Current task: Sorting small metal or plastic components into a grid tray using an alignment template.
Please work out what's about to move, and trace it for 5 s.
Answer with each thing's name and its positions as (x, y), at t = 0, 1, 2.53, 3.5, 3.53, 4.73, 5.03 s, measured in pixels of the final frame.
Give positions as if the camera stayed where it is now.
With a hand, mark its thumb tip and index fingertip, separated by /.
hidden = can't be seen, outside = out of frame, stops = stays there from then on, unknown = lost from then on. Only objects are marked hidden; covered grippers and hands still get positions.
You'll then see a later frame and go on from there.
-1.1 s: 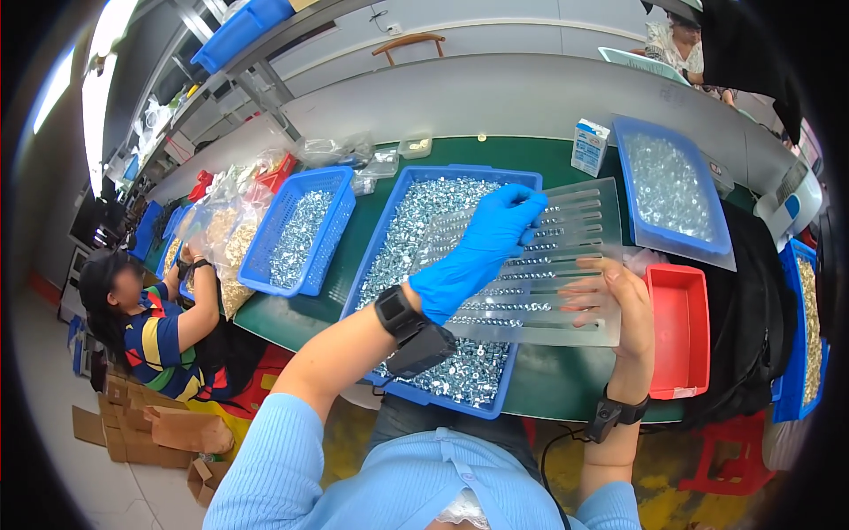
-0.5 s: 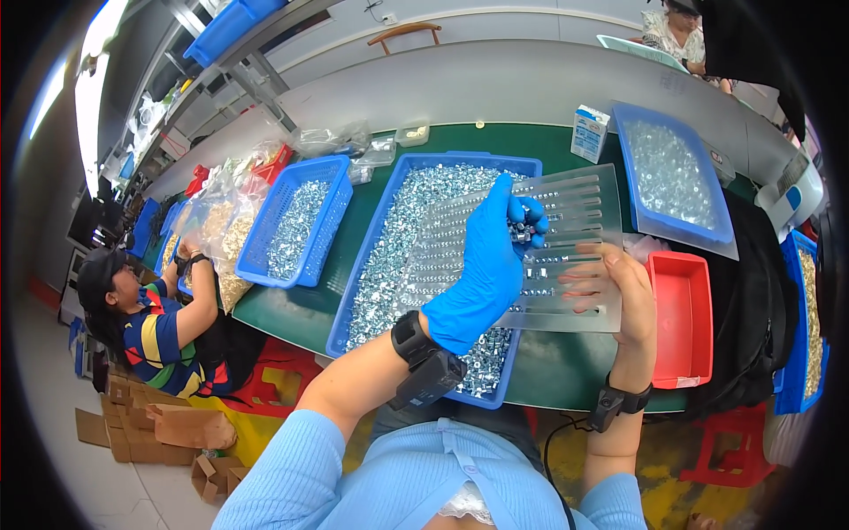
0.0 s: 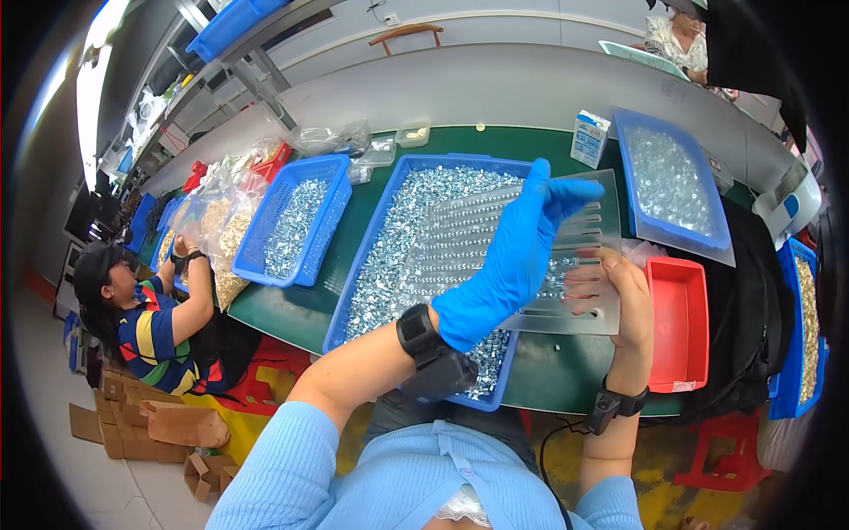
clear grooved plastic grid tray: (515, 256) (516, 255) (499, 260) (510, 220) stops
handful of small silver components: hidden hidden hidden (416, 251) (427, 249) (489, 242) (483, 237)
left hand: (539, 165)/(579, 194) (556, 292)/(558, 231) (441, 343)/(446, 333) (430, 263)/(427, 257) (442, 259)/(440, 252) (464, 199)/(492, 210) (456, 196)/(487, 204)
right hand: (611, 257)/(582, 251) (608, 251)/(579, 246) (621, 257)/(591, 242) (575, 260)/(564, 234) stops

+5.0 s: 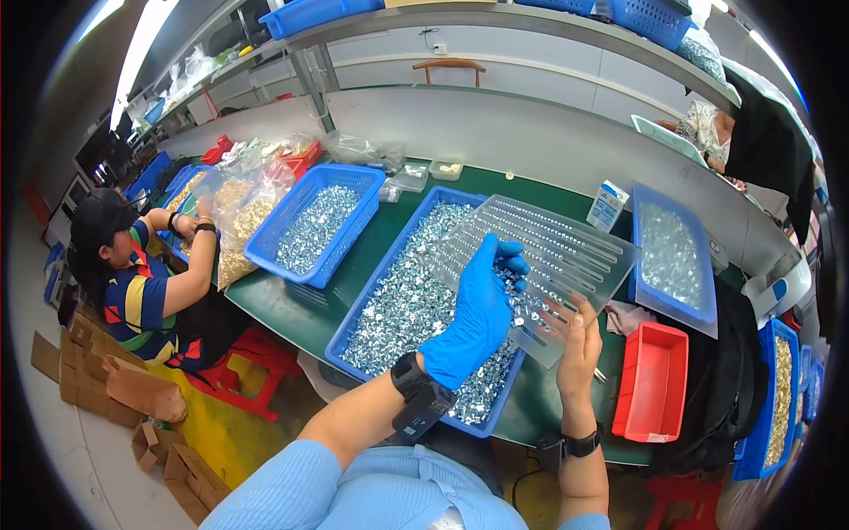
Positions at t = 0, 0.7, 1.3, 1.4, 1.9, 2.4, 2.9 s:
clear grooved plastic grid tray: (536, 269) (534, 271) (530, 275) (532, 274) (520, 261) (454, 296) (456, 308)
left hand: (493, 239)/(518, 253) (567, 311)/(570, 262) (409, 319)/(413, 296) (387, 311)/(386, 289) (378, 309)/(372, 288) (326, 288)/(350, 287) (346, 297)/(363, 289)
right hand: (579, 316)/(573, 294) (575, 320)/(572, 296) (573, 318)/(570, 296) (571, 318)/(569, 296) (598, 310)/(592, 284) (558, 333)/(545, 313) (541, 353)/(534, 349)

